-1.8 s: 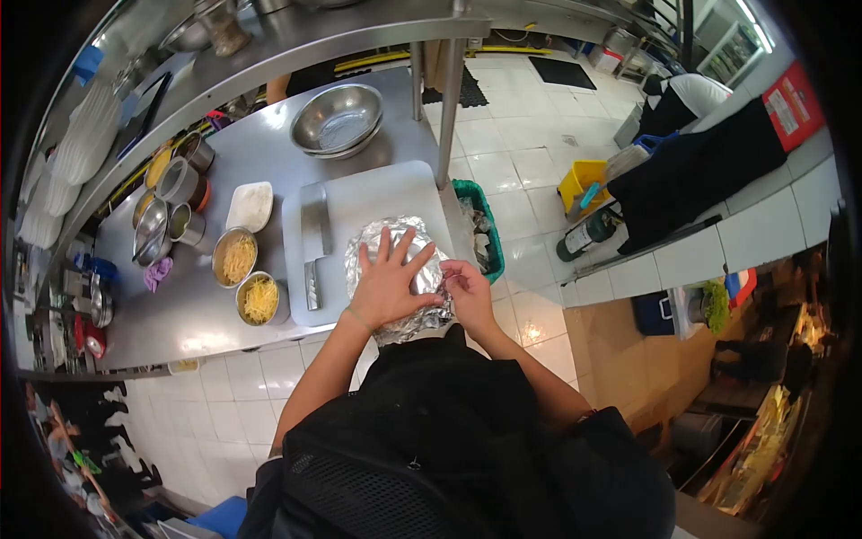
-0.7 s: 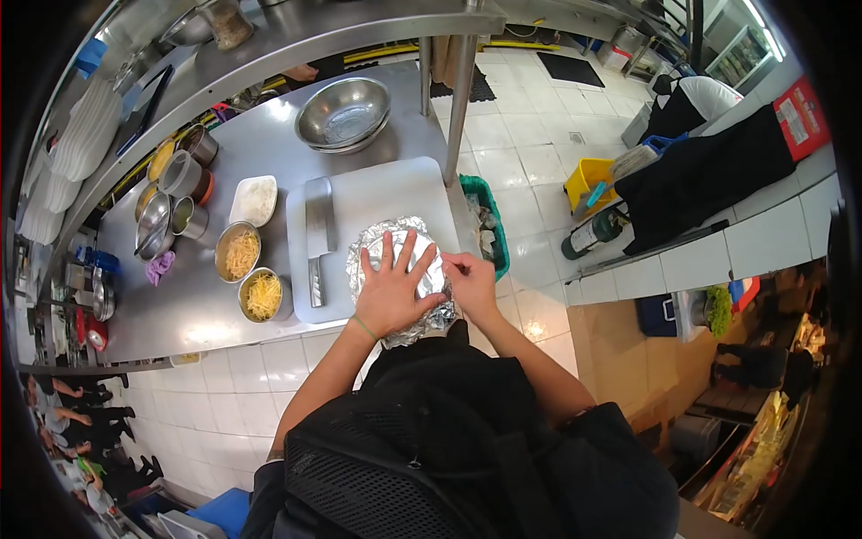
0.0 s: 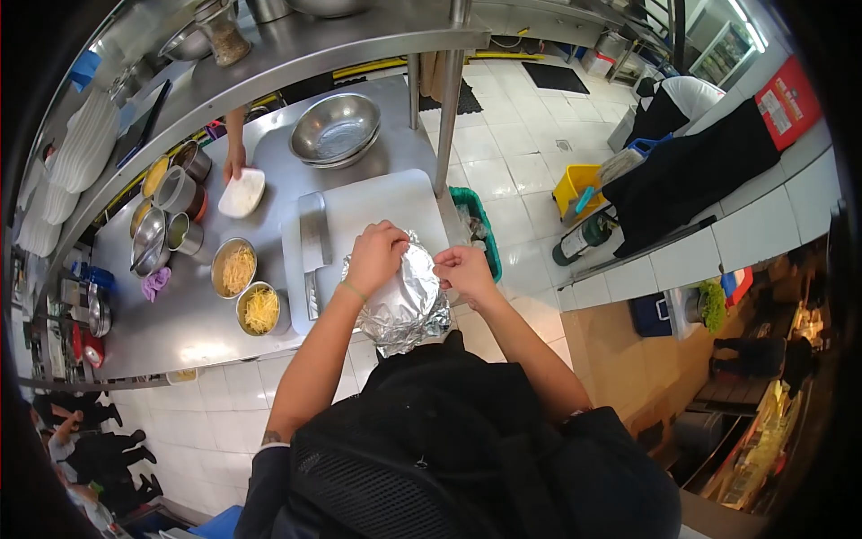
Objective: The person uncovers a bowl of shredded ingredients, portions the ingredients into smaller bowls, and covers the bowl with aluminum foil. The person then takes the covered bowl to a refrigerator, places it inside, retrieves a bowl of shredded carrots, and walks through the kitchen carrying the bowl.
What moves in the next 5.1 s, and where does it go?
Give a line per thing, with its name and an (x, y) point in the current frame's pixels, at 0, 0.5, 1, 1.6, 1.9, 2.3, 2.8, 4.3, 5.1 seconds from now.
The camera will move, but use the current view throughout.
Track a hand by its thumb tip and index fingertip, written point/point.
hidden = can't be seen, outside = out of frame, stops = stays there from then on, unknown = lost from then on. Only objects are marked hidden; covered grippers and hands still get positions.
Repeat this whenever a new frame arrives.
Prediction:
foil-covered steel pot: (400, 286) (398, 293) (395, 289) (396, 288) (396, 289) (387, 291) (386, 319) (406, 286) (407, 290)
left hand: (405, 244)/(405, 237) (404, 239)/(405, 243) (378, 242)/(379, 245) (359, 261)/(358, 261) (360, 263)/(359, 261) (346, 287)/(335, 281) (355, 306)/(346, 294) (360, 265)/(358, 268) (361, 289)/(356, 292)
right hand: (431, 267)/(434, 261) (415, 247)/(416, 243) (407, 241)/(408, 239) (424, 217)/(421, 216) (404, 225)/(399, 223) (381, 217)/(376, 213) (265, 279)/(259, 277) (398, 245)/(400, 245) (386, 247)/(383, 248)

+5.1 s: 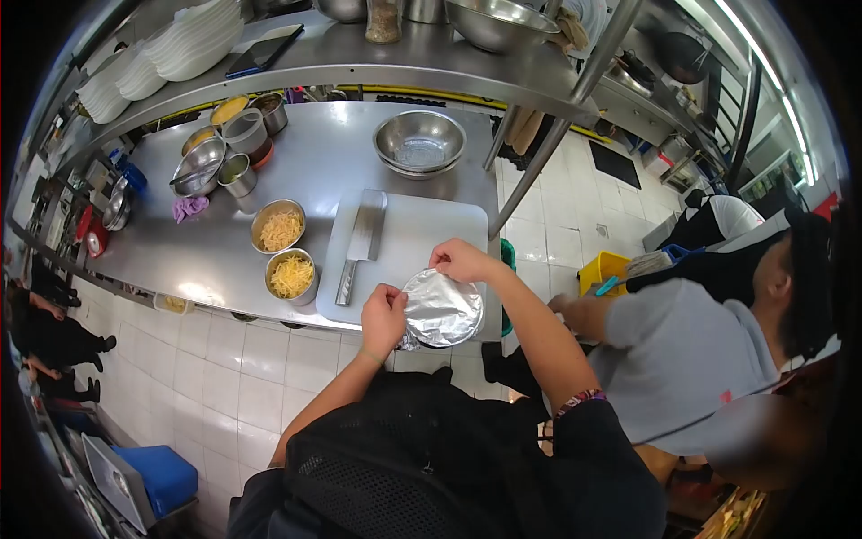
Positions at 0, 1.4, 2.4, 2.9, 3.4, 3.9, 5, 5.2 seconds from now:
left hand: (402, 293)/(396, 293) (403, 273)/(400, 276) (394, 297)/(396, 297) (396, 302)/(393, 296) (398, 304)/(399, 303) (397, 308)/(401, 300) (392, 307)/(390, 302) (399, 280)/(398, 276)
right hand: (436, 264)/(433, 265) (422, 268)/(425, 268) (449, 265)/(448, 266) (448, 266)/(447, 267) (450, 265)/(448, 266) (449, 264)/(447, 265) (471, 275)/(470, 272) (482, 273)/(485, 265)

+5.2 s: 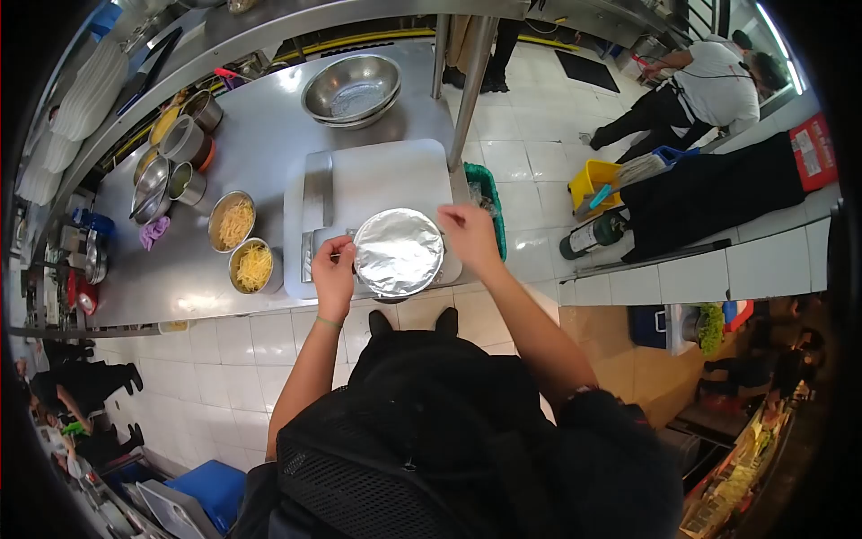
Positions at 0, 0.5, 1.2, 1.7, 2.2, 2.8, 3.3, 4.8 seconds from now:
foil-covered steel pot: (397, 252) (398, 251) (396, 248) (392, 244) (395, 240) (397, 235) (400, 234) (580, 177)
left hand: (353, 243)/(351, 239) (348, 245)/(358, 240) (341, 234)/(345, 211) (352, 195)/(380, 194) (363, 189)/(390, 190) (353, 184)/(372, 174) (371, 189)/(391, 189) (556, 155)/(556, 158)
right hand: (441, 213)/(443, 204) (453, 232)/(455, 223) (477, 229)/(489, 211) (437, 225)/(446, 204) (455, 232)/(434, 213) (477, 247)/(480, 228) (442, 229)/(456, 209) (612, 165)/(611, 166)

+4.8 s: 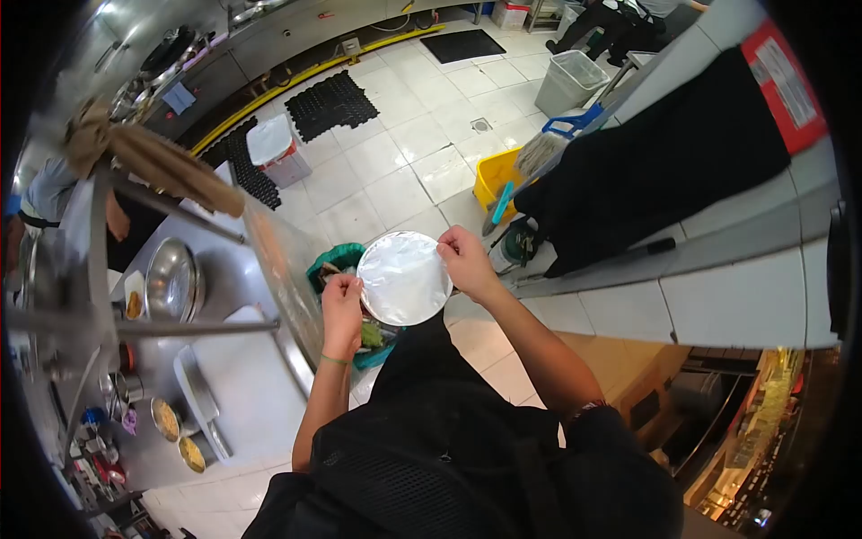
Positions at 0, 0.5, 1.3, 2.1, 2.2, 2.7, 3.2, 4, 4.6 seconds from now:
foil-covered steel pot: (403, 279) (482, 147) (442, 12) outside outside outside (581, 1) (613, 3) (625, 11)
left hand: (355, 275)/(358, 278) (452, 115)/(451, 124) (419, 4)/(418, 13) outside outside outside outside outside outside/(624, 2)
right hand: (438, 244)/(440, 243) (517, 127)/(518, 128) (458, 4)/(458, 7) outside outside outside (595, 3)/(594, 2) (626, 5)/(624, 5) (638, 14)/(636, 14)

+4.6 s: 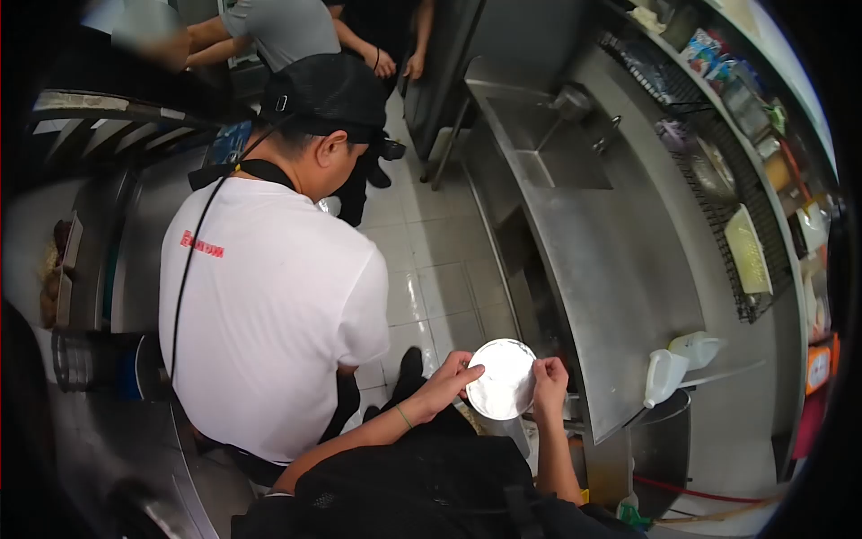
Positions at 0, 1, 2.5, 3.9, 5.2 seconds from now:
foil-covered steel pot: (502, 379) (440, 179) (387, 14) (330, 36) (260, 14)
left hand: (481, 363)/(476, 359) (406, 151)/(412, 166) outside/(371, 4) (321, 40)/(319, 41) (255, 15)/(252, 20)
right hand: (537, 357)/(537, 363) (465, 174)/(465, 175) (414, 11)/(411, 15) (334, 30)/(331, 31) outside

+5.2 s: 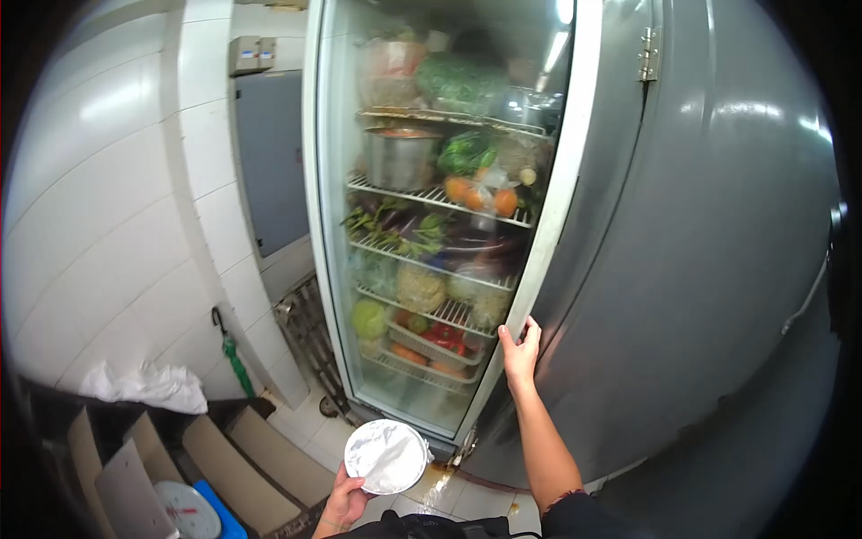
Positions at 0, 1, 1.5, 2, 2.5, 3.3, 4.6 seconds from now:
foil-covered steel pot: (385, 457) (471, 519) (509, 440) (521, 428) (591, 393) (516, 55) (507, 62)
glass refrigerator door: (438, 216) (395, 230) (286, 258) (286, 258) (251, 225) (282, 145) (282, 145)
plastic bag of leafy greens: (461, 84) (461, 84) (461, 84) (461, 84) (461, 84) (449, 80) (461, 61)
left hand: (362, 478)/(359, 449) (444, 507)/(459, 491) (470, 443)/(480, 418) (431, 409)/(468, 388) (364, 377)/(359, 367) (515, 86)/(512, 80) (445, 46)/(441, 36)
right hand: (503, 326)/(525, 312) (444, 498)/(449, 463) (518, 480)/(516, 470) (532, 469)/(529, 470) (606, 440)/(648, 424) (541, 102)/(546, 10) (524, 87)/(506, 30)

